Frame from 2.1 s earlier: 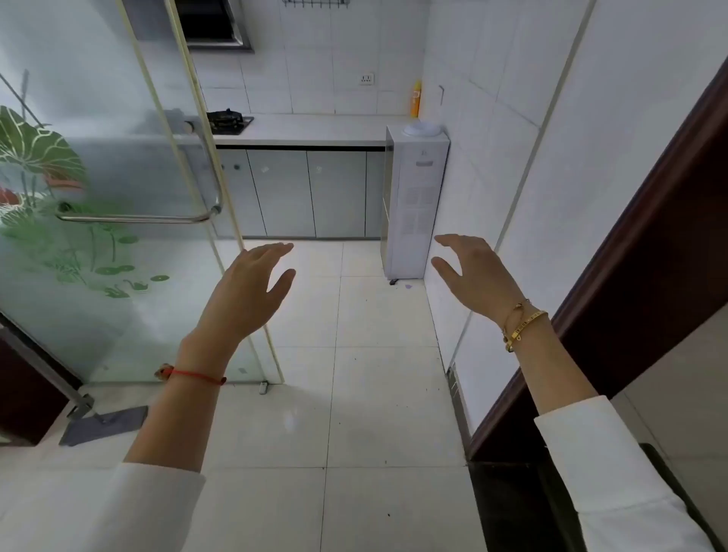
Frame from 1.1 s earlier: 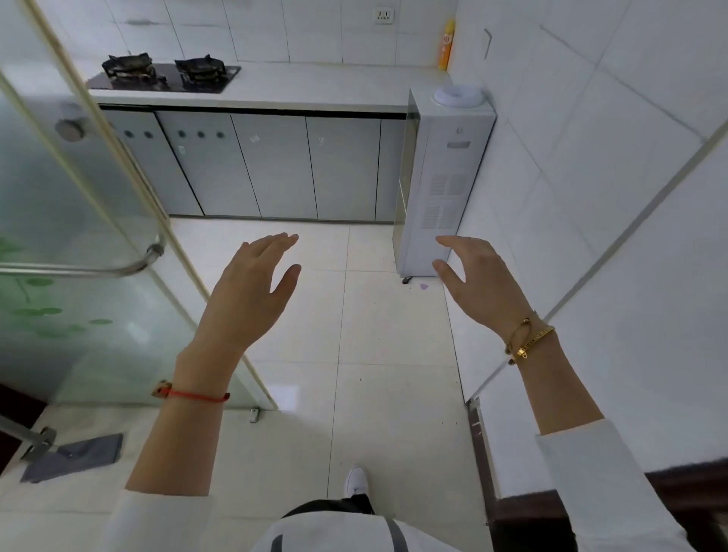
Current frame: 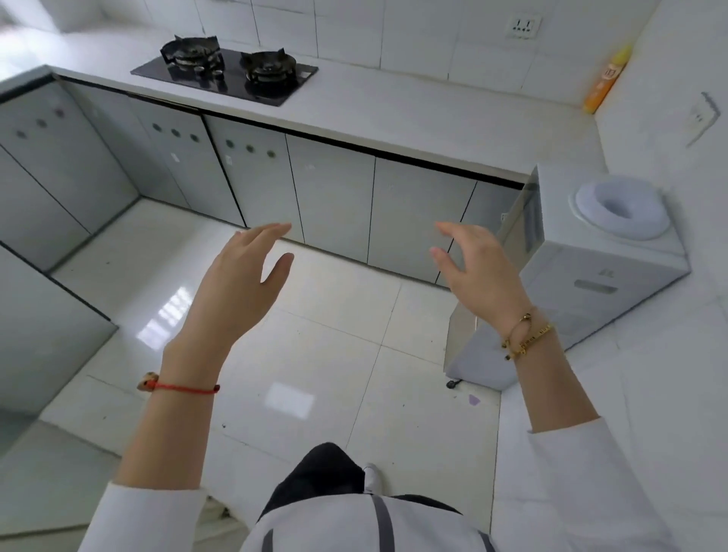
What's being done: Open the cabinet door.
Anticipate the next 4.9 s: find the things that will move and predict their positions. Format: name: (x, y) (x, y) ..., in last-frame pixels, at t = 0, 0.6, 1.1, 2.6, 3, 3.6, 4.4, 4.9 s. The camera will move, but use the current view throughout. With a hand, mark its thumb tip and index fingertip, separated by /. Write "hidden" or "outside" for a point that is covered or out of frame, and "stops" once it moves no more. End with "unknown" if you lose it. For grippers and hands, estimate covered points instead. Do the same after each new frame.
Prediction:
grey cabinet door with black trim (left-hinged): (333, 200) (333, 200) (333, 200) (333, 200) (333, 200) (333, 192) (328, 206) (314, 213)
left hand: (285, 256)/(288, 228) (283, 135)/(282, 120) (290, 82)/(291, 74) (341, 178)/(341, 170) (355, 167)/(357, 159) (361, 154)/(365, 150) (354, 189)/(343, 172) (327, 204)/(315, 185)
right hand: (435, 248)/(439, 226) (372, 127)/(374, 118) (365, 87)/(368, 81) (373, 169)/(374, 161) (374, 165)/(376, 156) (375, 163)/(377, 151) (358, 177)/(358, 166) (327, 189)/(323, 178)

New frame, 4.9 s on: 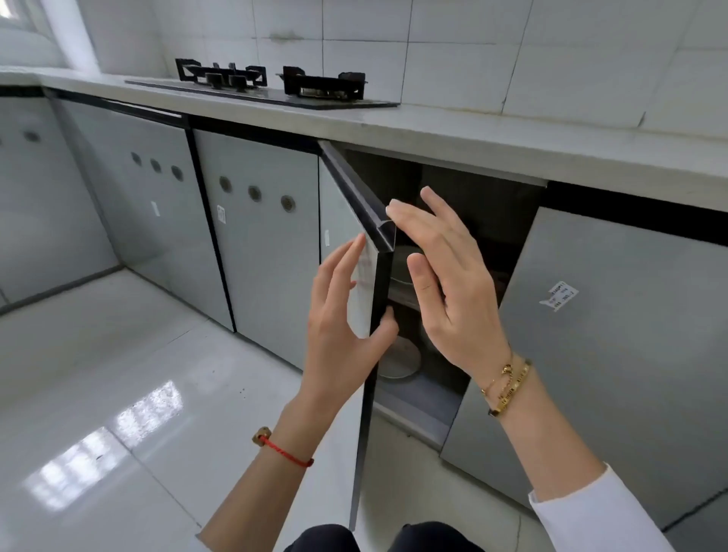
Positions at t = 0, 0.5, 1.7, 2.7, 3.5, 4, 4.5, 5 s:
grey cabinet door with black trim (left-hinged): (347, 330) (283, 334) (248, 300) (279, 291) stops
grey cabinet door with black trim (right-hinged): (603, 359) (603, 359) (603, 359) (603, 359) (648, 367) (642, 403) (689, 468) outside
left hand: (391, 309)/(361, 240) (247, 300)/(229, 237) (114, 268)/(73, 208) (359, 263)/(351, 224) (533, 252)/(529, 232) (530, 299)/(537, 280) (634, 436)/(627, 404) outside
right hand: (409, 250)/(396, 210) (249, 242)/(231, 196) (93, 207)/(74, 157) (405, 230)/(415, 192) (544, 231)/(564, 192) (576, 258)/(593, 211) (691, 370)/outside outside

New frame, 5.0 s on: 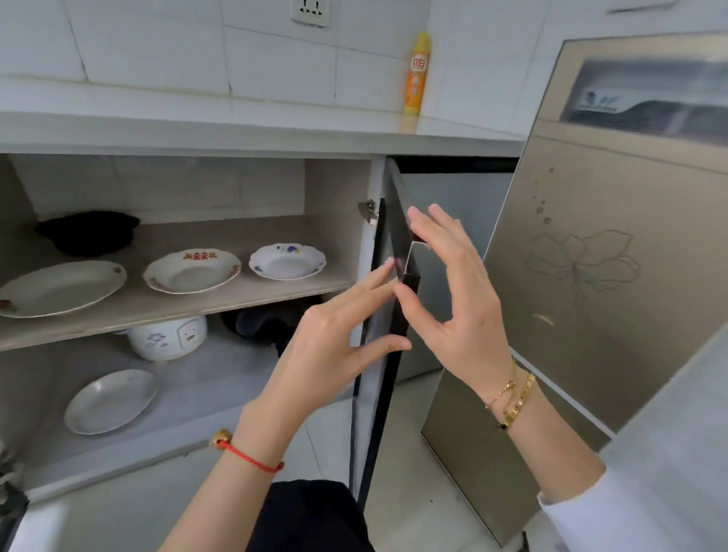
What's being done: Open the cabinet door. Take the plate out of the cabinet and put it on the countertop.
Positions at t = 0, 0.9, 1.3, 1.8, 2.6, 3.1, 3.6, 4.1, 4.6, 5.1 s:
grey cabinet door with black trim (right-hinged): (383, 336) (425, 329) (425, 330) (430, 336) (392, 368) stops
round white plate with orange fruit print: (59, 288) (59, 288) (59, 288) (59, 288) (59, 288) (59, 288) (59, 280) (60, 284) (45, 312) (57, 386)
left hand: (409, 343)/(402, 275) (557, 327)/(549, 274) (560, 336)/(555, 273) (455, 298)/(447, 239) (36, 299)/(22, 272) outside outside (5, 306)/outside outside outside
right hand: (400, 278)/(419, 222) (578, 267)/(593, 227) (584, 270)/(597, 229) (539, 248)/(550, 204) (232, 264)/(227, 245) (118, 255)/(117, 246) (109, 263)/(115, 273) (123, 272)/(118, 277) (123, 298)/(108, 292) (150, 356)/(126, 340)

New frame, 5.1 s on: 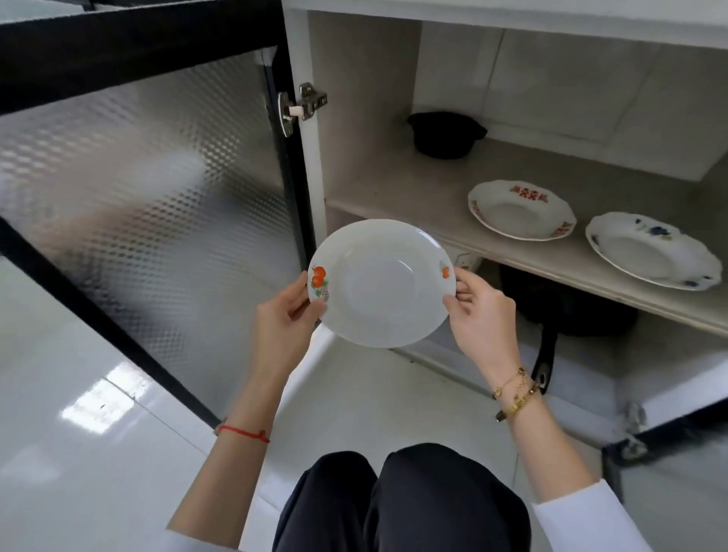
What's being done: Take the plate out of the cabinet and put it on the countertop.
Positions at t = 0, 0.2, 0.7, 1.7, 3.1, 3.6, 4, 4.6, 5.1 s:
round white plate with orange fruit print: (381, 282) (376, 301) (362, 247) outside outside outside stops
left hand: (323, 303)/(323, 266) (316, 319)/(314, 286) (298, 272)/(286, 233) unknown
right hand: (453, 299)/(442, 270) (449, 317)/(438, 286) (441, 261)/(434, 223) unknown

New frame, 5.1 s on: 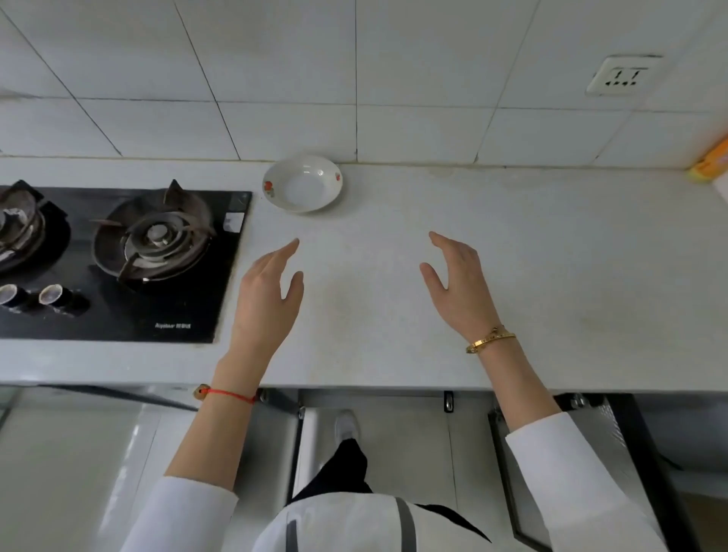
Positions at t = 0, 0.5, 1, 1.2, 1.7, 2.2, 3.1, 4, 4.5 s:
scalloped white plate with red characters: hidden (421, 375) (421, 375) (421, 375) (421, 375) (421, 375) (409, 345) (403, 411) (393, 435)
left hand: (297, 274)/(294, 242) (377, 475)/(372, 429) (400, 528)/(399, 484) (402, 490)/(401, 452) (402, 462)/(403, 437) (387, 402)/(386, 385) (387, 350)/(382, 337) (382, 423)/(372, 403) (372, 448)/(353, 428)
right hand: (425, 264)/(433, 235) (532, 435)/(530, 391) (556, 502)/(553, 456) (542, 481)/(540, 441) (498, 455)/(498, 428) (447, 397)/(449, 380) (435, 349)/(435, 339) (428, 412)/(427, 398) (418, 436)/(423, 416)

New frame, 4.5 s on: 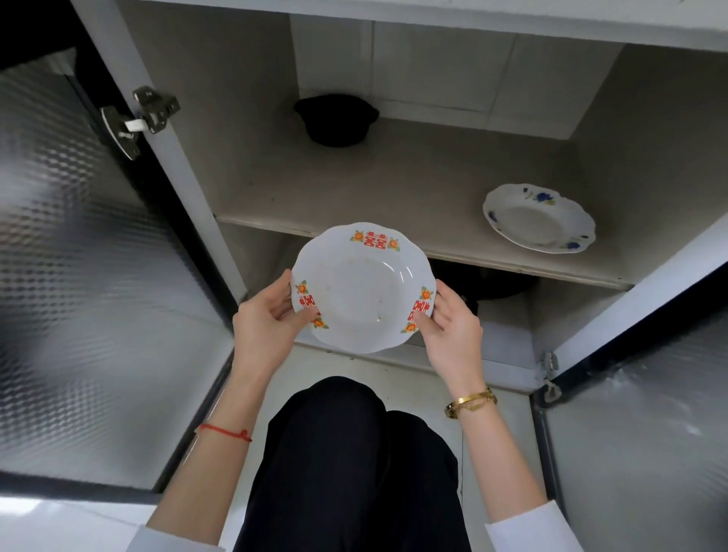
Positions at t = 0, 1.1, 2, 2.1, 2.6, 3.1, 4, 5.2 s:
scalloped white plate with red characters: (363, 287) (166, 17) hidden hidden hidden outside outside outside
left hand: (318, 313)/(290, 272) outside unknown
right hand: (414, 313)/(429, 278) (410, 198)/(442, 125) unknown

